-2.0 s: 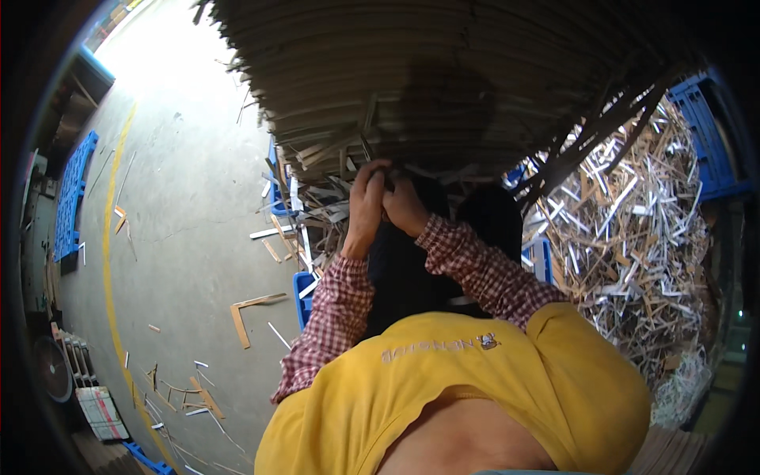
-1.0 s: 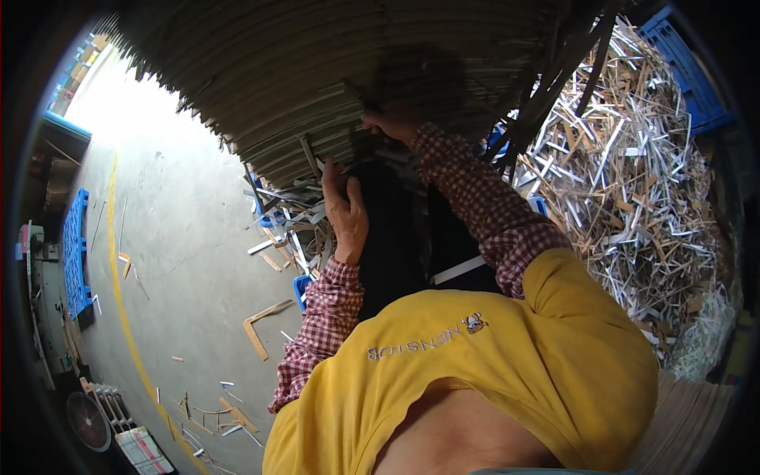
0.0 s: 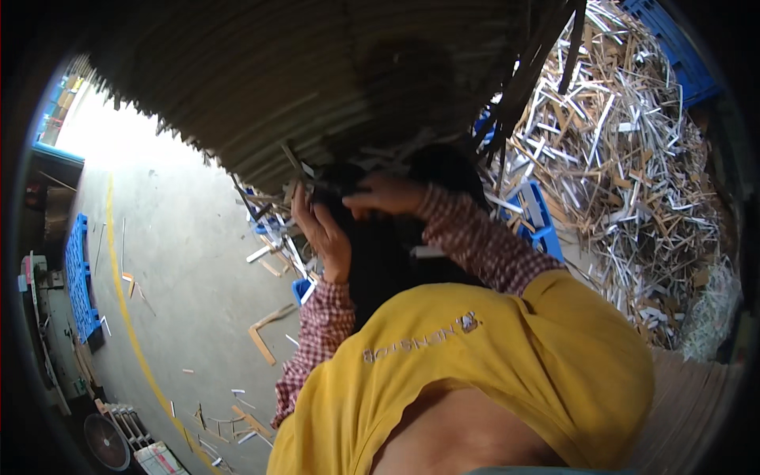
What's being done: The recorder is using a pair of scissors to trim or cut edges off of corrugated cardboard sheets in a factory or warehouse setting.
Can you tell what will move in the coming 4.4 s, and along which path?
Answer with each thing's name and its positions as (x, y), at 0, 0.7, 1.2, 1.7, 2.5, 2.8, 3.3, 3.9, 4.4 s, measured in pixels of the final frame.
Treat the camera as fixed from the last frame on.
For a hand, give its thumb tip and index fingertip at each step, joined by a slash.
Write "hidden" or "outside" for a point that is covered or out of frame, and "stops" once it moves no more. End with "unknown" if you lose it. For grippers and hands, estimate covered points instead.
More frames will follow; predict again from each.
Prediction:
dark-handled scissors: (332, 189) (316, 119) (314, 194) (304, 118) (266, 145) (272, 172) (257, 146) (266, 151) (273, 136)
left hand: (314, 205)/(298, 189) (314, 132)/(309, 120) (281, 202)/(276, 193) (303, 127)/(306, 117) (251, 170)/(247, 162) (269, 175)/(273, 168) (238, 165)/(240, 154) (259, 147)/(268, 138) (251, 161)/(249, 150)
right hand: (343, 207)/(351, 209) (311, 135)/(318, 134) (318, 210)/(330, 206) (297, 137)/(300, 130) (265, 164)/(279, 163) (276, 190)/(277, 186) (253, 168)/(267, 166) (268, 161)/(268, 153) (271, 152)/(287, 158)

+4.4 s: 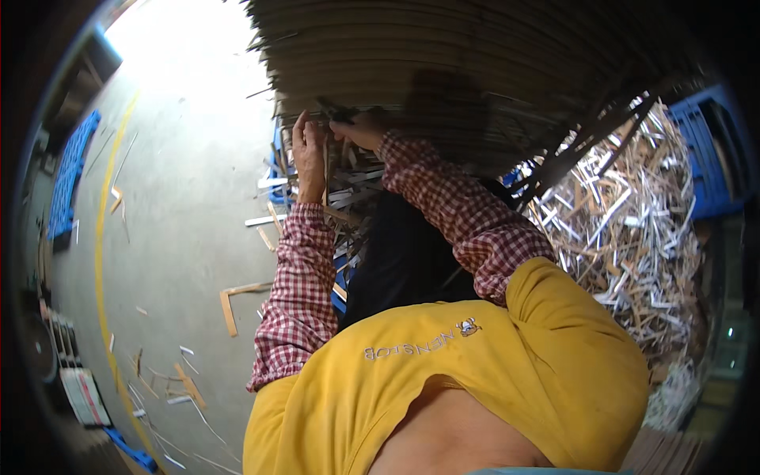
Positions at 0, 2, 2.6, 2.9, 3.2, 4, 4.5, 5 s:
dark-handled scissors: (337, 112) (433, 125) (459, 208) (441, 127) (433, 165) (429, 126) (431, 131) (432, 142)
left hand: (310, 125)/(309, 115) outside unknown
right hand: (330, 125)/(340, 138) (423, 145)/(423, 156) (466, 216)/(463, 214) (430, 140)/(431, 157) (432, 175)/(432, 175) (427, 138)/(420, 147) (425, 140)/(419, 153) (429, 156)/(423, 166)

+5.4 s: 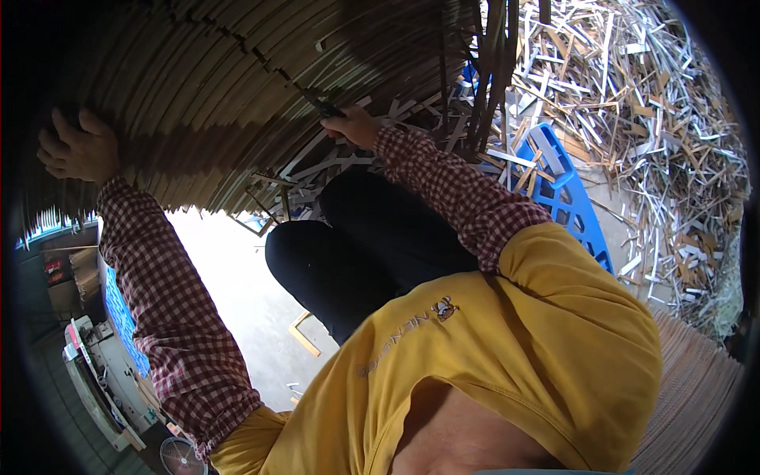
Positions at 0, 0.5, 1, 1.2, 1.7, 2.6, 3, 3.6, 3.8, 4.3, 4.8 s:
dark-handled scissors: (323, 107) (397, 155) (338, 116) (444, 160) (330, 103) (382, 136) (339, 112) (468, 155) (485, 170) (336, 109) (358, 124)
right hand: (326, 125)/(330, 136) (398, 168)/(396, 162) (343, 138)/(354, 147) (423, 165)/(417, 152) (340, 118)/(356, 129) (393, 153)/(397, 147) (337, 127)/(352, 137) (461, 178)/(462, 167) (494, 187)/(494, 176) (334, 130)/(350, 139) (362, 136)/(369, 128)

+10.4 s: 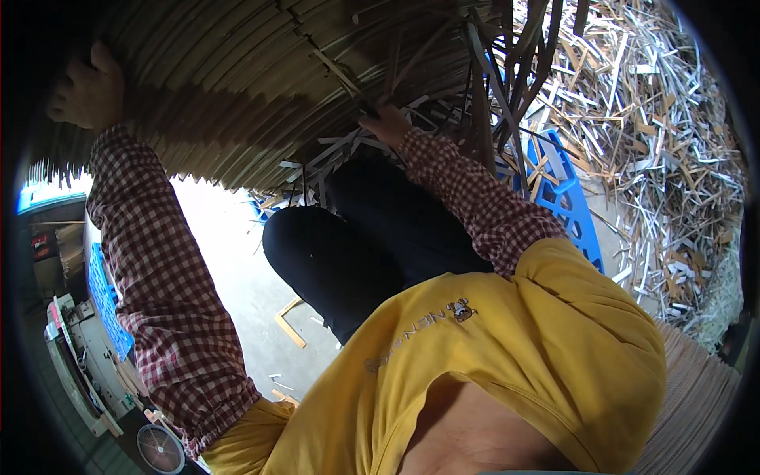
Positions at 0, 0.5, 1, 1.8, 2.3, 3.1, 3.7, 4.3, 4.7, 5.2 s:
dark-handled scissors: (365, 104) (364, 103) (541, 167) (542, 78) (439, 129) (390, 115) (502, 196) (377, 105) (489, 186) (366, 110)
flat cardboard strip: hidden hidden hidden (392, 57) (567, 226) (465, 198) hidden hidden hidden hidden
right hand: (360, 120)/(367, 123) (360, 122)/(368, 122) (530, 180)/(535, 177) (543, 91)/(551, 92) (434, 150)/(432, 140) (373, 125)/(379, 110) (496, 207)/(496, 201) (370, 119)/(380, 130) (465, 184)/(461, 174) (363, 121)/(369, 127)

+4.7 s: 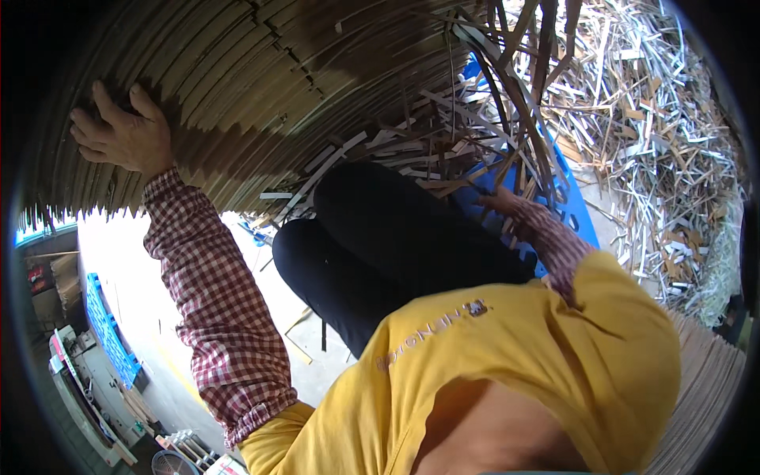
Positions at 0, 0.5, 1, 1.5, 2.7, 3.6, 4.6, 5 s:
dark-handled scissors: (479, 190) (346, 128) (341, 115) (349, 129) (455, 182) (414, 159) (420, 190) (337, 123)
right hand: (455, 191)/(449, 181) (345, 140)/(351, 144) (344, 130)/(352, 142) (344, 141)/(349, 144) (452, 187)/(450, 177) (413, 174)/(408, 160) (415, 196)/(408, 185) (336, 136)/(341, 144)

